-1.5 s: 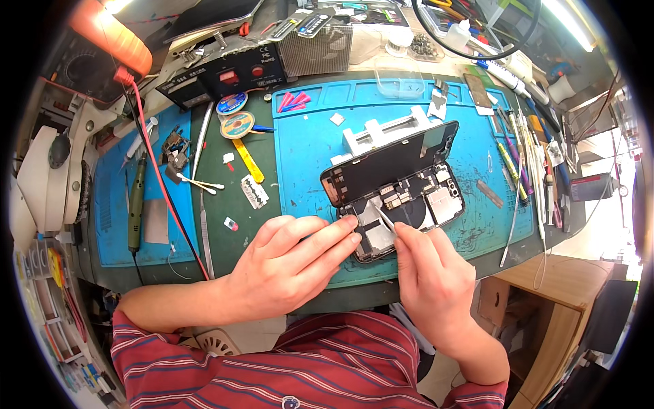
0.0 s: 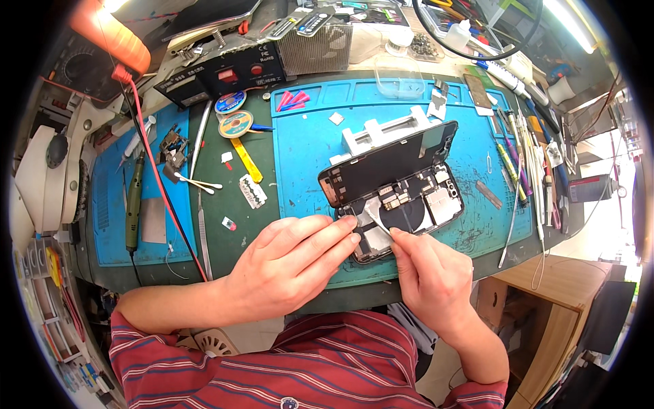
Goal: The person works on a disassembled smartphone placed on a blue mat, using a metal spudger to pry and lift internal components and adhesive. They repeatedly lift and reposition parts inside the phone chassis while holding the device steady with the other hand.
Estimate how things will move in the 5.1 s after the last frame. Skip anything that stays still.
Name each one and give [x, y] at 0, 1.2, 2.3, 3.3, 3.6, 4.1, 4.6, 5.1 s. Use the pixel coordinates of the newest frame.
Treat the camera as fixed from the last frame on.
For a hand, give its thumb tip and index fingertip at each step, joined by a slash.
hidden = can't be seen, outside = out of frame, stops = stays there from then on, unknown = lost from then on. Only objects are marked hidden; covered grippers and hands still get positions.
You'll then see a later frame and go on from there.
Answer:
metal tweezers: [386, 230] [397, 273] hidden hidden [460, 289] [402, 226] [400, 223] [399, 221]
left hand: [321, 262]/[350, 238] [316, 259]/[340, 245] [456, 319]/[466, 324] [415, 277]/[414, 269] [410, 300]/[414, 292] [344, 280]/[363, 268] [334, 271]/[354, 254] [333, 271]/[354, 253]
right hand: [394, 245]/[394, 232] [400, 284]/[398, 269] [428, 339]/[419, 326] [472, 333]/[466, 321] [456, 298]/[463, 281] [417, 240]/[410, 220] stops

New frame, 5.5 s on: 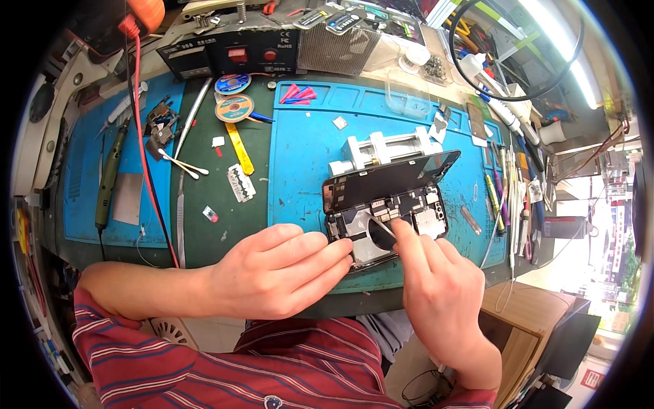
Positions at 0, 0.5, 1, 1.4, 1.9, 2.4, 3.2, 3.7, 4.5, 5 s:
right hand: [409, 254]/[398, 232] [410, 254]/[403, 224] [402, 248]/[404, 230] [393, 246]/[401, 233] [393, 246]/[401, 235] [394, 241]/[401, 233] [388, 247]/[398, 236] [395, 245]/[401, 231] [389, 247]/[399, 236] [392, 242]/[397, 226]

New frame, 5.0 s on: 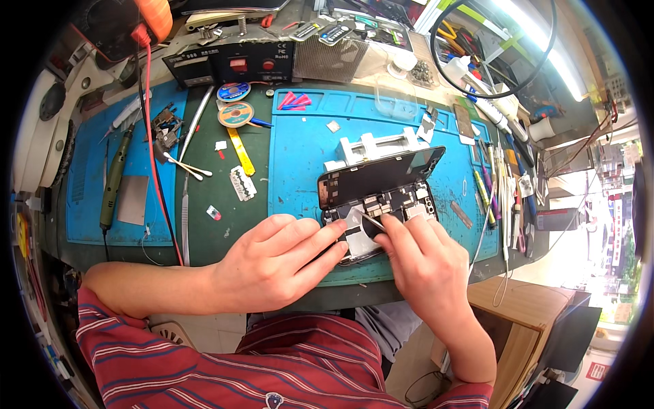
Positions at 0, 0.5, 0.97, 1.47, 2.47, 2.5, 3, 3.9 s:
metal tweezers: [377, 224] [372, 222] [377, 226] [380, 228] [394, 233] [394, 233] [392, 229] [407, 229]
right hand: [386, 237]/[390, 222] [386, 242]/[384, 223] [387, 244]/[384, 221] [385, 243]/[385, 221] [388, 242]/[363, 210] [387, 241]/[364, 210] [396, 246]/[358, 214] [411, 242]/[373, 208]

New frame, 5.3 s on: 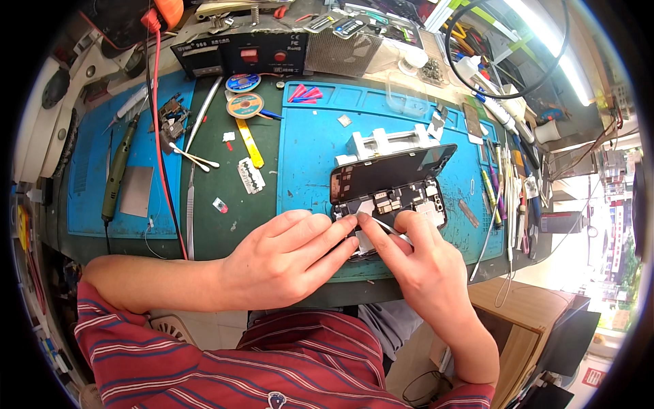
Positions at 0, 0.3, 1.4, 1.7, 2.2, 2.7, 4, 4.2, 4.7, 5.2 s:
metal tweezers: [393, 231] [394, 227] [382, 223] [379, 221] [375, 223] [379, 229] [403, 229] [406, 227] [412, 218] [416, 265]
small white adhesive scrap: hidden hidden hidden hidden hidden hidden hidden hidden [394, 201] [399, 252]
right hand: [392, 247]/[365, 216] [399, 242]/[368, 212] [436, 226]/[412, 187] [403, 245]/[394, 226] [400, 254]/[391, 224] [393, 254]/[384, 221] [406, 239]/[374, 213] [404, 240]/[380, 211] [414, 238]/[392, 205] [420, 277]/[416, 257]

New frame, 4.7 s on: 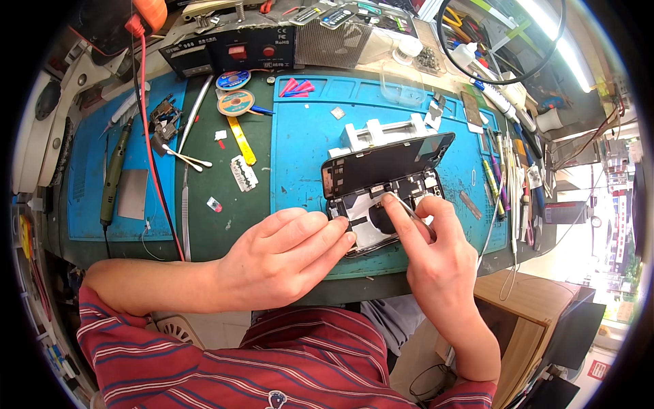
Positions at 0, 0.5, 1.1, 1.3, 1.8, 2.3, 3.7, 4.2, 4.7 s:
metal tweezers: [411, 212] [416, 260] [376, 309] [389, 308] [409, 309] [417, 304] hidden hidden [406, 313]
small white adhesive scrap: [392, 194] [398, 246] [377, 294] [392, 295] [412, 303] [419, 299] [404, 288] [402, 278] hidden
left hand: [310, 255]/[343, 235] [307, 254]/[340, 235] [372, 326]/[391, 310] [387, 318]/[405, 312] [415, 316]/[428, 318] [422, 308]/[432, 311] [408, 294]/[416, 295] [404, 281]/[408, 281] [383, 299]/[387, 297]
right hand: [414, 232]/[390, 199] [421, 272]/[416, 252] [376, 322]/[351, 310] [387, 323]/[370, 322] [386, 329]/[378, 320] [397, 327]/[391, 313] [378, 318]/[381, 300] [370, 313]/[368, 298] [399, 305]/[404, 297]

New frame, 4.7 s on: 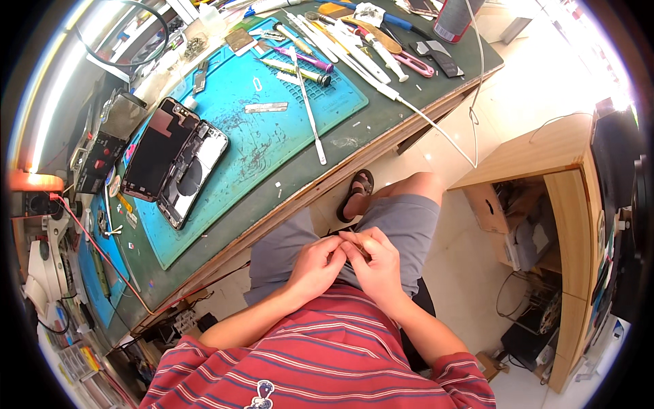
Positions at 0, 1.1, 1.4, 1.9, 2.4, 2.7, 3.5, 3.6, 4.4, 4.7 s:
metal tweezers: [361, 249] [349, 250] [345, 250] [224, 191] [230, 181] [229, 181] [230, 170] [226, 177] [229, 257] [238, 277]
left hand: [337, 247]/[346, 243] [201, 272]/[187, 254] [207, 257]/[189, 223] [213, 260]/[191, 224] [214, 260]/[196, 223] [216, 261]/[198, 224] [214, 260]/[196, 225] [212, 259]/[192, 225] [218, 278]/[215, 267] [220, 281]/[219, 274]
right hand: [346, 245]/[346, 234] [369, 220]/[364, 215] [356, 257]/[331, 240] [255, 184]/[213, 179] [257, 173]/[220, 168] [258, 171]/[222, 169] [254, 160]/[220, 157] [248, 170]/[215, 164] [263, 272]/[222, 257] [272, 288]/[232, 275]

